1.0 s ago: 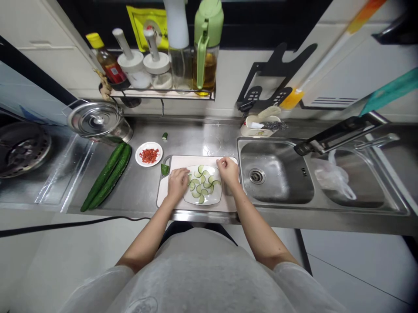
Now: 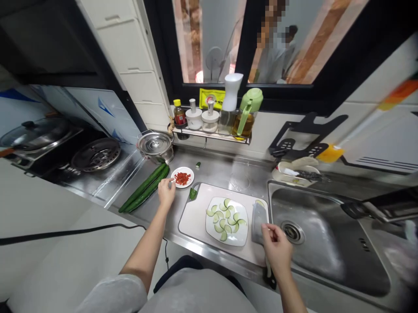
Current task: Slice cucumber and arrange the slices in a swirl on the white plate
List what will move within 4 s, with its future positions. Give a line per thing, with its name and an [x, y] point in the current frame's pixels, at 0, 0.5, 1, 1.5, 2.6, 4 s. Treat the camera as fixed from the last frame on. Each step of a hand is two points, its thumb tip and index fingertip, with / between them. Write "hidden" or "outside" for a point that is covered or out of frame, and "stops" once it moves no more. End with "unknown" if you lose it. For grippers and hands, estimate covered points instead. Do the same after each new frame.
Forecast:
small red chili piece: hidden hidden hidden hidden [219, 191] [225, 207]
left hand: [173, 182]/[174, 179] [181, 176]/[182, 174] [183, 174]/[184, 175] [184, 174]/[184, 175] [219, 190]/[218, 190] [225, 205]/[223, 204]
right hand: [263, 225]/[264, 229] [257, 224]/[259, 228] [255, 226]/[256, 230] [252, 225]/[253, 228] [224, 196]/[223, 193] [229, 207]/[229, 209]

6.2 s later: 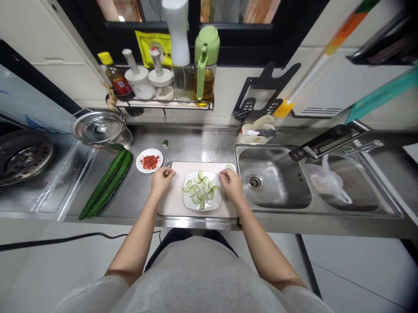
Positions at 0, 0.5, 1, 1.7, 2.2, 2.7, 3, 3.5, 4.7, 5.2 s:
small red chili piece: hidden hidden hidden hidden hidden hidden hidden [143, 161] [212, 179] [210, 189]
left hand: [173, 172]/[172, 171] [140, 169]/[140, 170] [145, 160]/[146, 156] [144, 159]/[144, 159] [142, 158]/[143, 158] [140, 164]/[141, 165] [142, 166]/[143, 165] [145, 159]/[146, 160] [211, 180]/[209, 179] [208, 188]/[207, 187]
right hand: [222, 174]/[219, 175] [234, 181]/[233, 181] [234, 183]/[234, 183] [234, 186]/[234, 187] [234, 187]/[234, 188] [230, 187]/[229, 187] [230, 188]/[230, 189] [229, 189]/[228, 188] [216, 181]/[214, 183] [214, 190]/[213, 191]

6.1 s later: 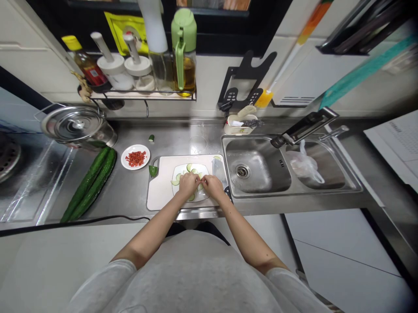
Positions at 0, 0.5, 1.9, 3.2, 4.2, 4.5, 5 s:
small red chili piece: hidden hidden hidden hidden [135, 155] [157, 160] [183, 174]
left hand: [200, 180]/[199, 182] [200, 180]/[199, 182] [200, 180]/[199, 181] [130, 160]/[130, 160] [137, 152]/[139, 155] [155, 160]/[158, 161] [183, 173]/[185, 175]
right hand: [203, 181]/[203, 182] [203, 181]/[203, 182] [204, 181]/[203, 182] [222, 173]/[223, 171] [217, 174]/[218, 172] [197, 174]/[197, 174] [186, 175]/[184, 177]

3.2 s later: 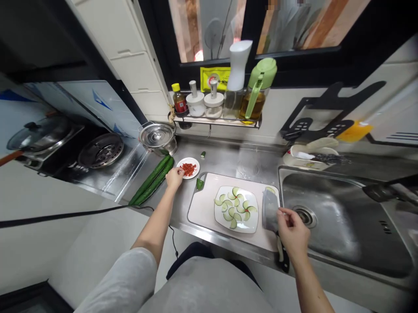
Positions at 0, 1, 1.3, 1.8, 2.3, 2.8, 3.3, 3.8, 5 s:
small red chili piece: hidden [188, 168] [209, 178] [235, 199] [235, 217] stops
left hand: [183, 171]/[183, 171] [191, 166]/[191, 168] [209, 177]/[210, 179] [235, 199]/[235, 200] [226, 211]/[226, 209] [229, 216]/[229, 217] stops
right hand: [279, 212]/[279, 210] [272, 211]/[272, 209] [249, 204]/[247, 204] [237, 202]/[234, 202] [238, 219]/[237, 221] stops

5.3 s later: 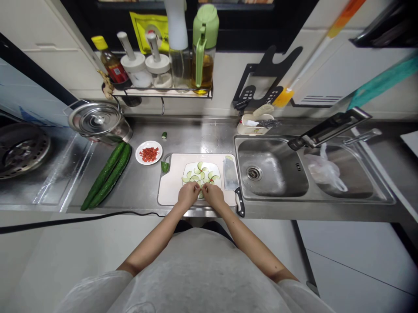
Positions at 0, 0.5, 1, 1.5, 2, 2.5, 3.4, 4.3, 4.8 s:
small red chili piece: hidden hidden hidden hidden hidden hidden hidden [184, 162] [194, 170]
left hand: [198, 188]/[199, 189] [197, 188]/[198, 189] [174, 179]/[174, 179] [149, 171]/[148, 171] [136, 158]/[135, 158] [146, 150]/[148, 147] [148, 149]/[148, 150] [184, 162]/[183, 163] [192, 169]/[192, 170]
right hand: [203, 188]/[204, 190] [205, 187]/[205, 189] [236, 176]/[234, 178] [238, 177]/[238, 179] [239, 175]/[239, 177] [238, 174]/[239, 176] [235, 174]/[236, 176] [199, 169]/[199, 169] [196, 170]/[195, 171]

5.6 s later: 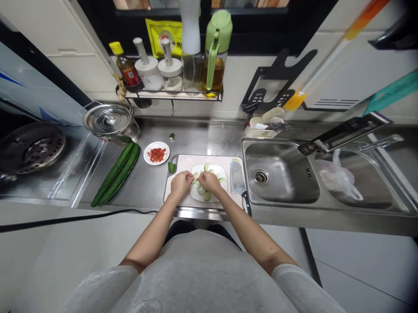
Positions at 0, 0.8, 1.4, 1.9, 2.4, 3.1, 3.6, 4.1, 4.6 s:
left hand: [193, 178]/[192, 178] [194, 178]/[194, 178] [195, 179]/[194, 178] [196, 179]/[194, 178] [192, 176]/[191, 176] [189, 192]/[185, 187] [194, 193]/[191, 187] [193, 194]/[190, 188] [193, 198]/[189, 190]
right hand: [200, 178]/[200, 180] [200, 178]/[200, 180] [200, 178]/[199, 181] [200, 179]/[200, 179] [206, 173]/[207, 175] [234, 192]/[234, 192] [227, 194]/[226, 191] [230, 194]/[230, 192] [233, 196]/[235, 195]

